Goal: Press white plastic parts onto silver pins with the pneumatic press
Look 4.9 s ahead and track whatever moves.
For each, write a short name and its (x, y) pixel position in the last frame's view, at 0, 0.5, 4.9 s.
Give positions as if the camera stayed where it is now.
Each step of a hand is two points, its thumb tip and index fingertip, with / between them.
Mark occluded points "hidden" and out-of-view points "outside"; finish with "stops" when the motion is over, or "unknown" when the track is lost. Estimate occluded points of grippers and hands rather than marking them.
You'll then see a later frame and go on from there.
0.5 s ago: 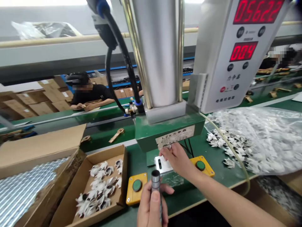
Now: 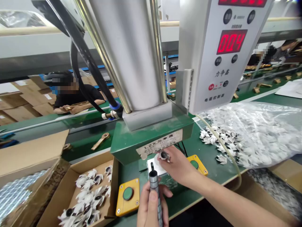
stack of silver metal rings: (156, 195) (160, 193) (132, 205)
left hand: (152, 186)/(159, 180) (157, 185)/(165, 180) (129, 199)/(138, 187)
right hand: (160, 158)/(157, 157) (221, 160)/(216, 155) (167, 159)/(168, 151)

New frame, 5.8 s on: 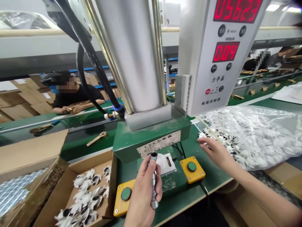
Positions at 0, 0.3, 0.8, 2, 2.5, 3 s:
stack of silver metal rings: (154, 180) (157, 179) (160, 178) (133, 198) (125, 201) (127, 203)
white plastic impeller: hidden hidden (202, 143) (161, 161) stops
left hand: (155, 160)/(154, 157) (156, 155)/(157, 162) (156, 156)/(162, 162) (130, 194)/(137, 186) (128, 196)/(130, 190) (130, 202)/(128, 191)
right hand: (203, 145)/(199, 145) (207, 138)/(200, 138) (194, 144)/(198, 142) (163, 164)/(160, 163) (164, 166)/(160, 165) (198, 176)/(195, 168)

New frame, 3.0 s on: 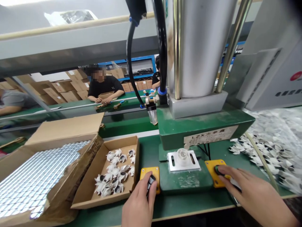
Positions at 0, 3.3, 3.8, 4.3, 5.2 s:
stack of silver metal rings: (150, 184) hidden hidden (167, 183) (145, 179)

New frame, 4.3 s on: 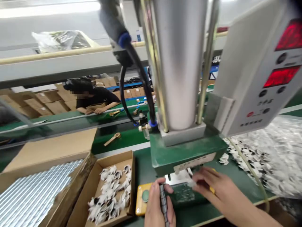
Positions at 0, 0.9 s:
stack of silver metal rings: (164, 203) (142, 202)
left hand: (153, 183)/(160, 180) (146, 194)/(148, 192)
right hand: (191, 186)/(190, 188) (187, 182)/(184, 178)

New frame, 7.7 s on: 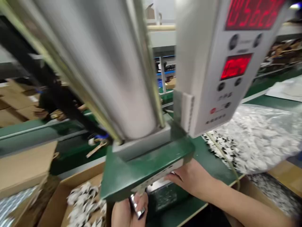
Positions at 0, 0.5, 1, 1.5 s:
stack of silver metal rings: (136, 205) outside outside outside
left hand: (136, 185)/(128, 196) (118, 201)/(122, 202) (122, 225)/(125, 215) (102, 210)/(106, 205)
right hand: (164, 177)/(163, 171) (164, 176)/(165, 185) (194, 183)/(188, 172) (190, 183)/(186, 171)

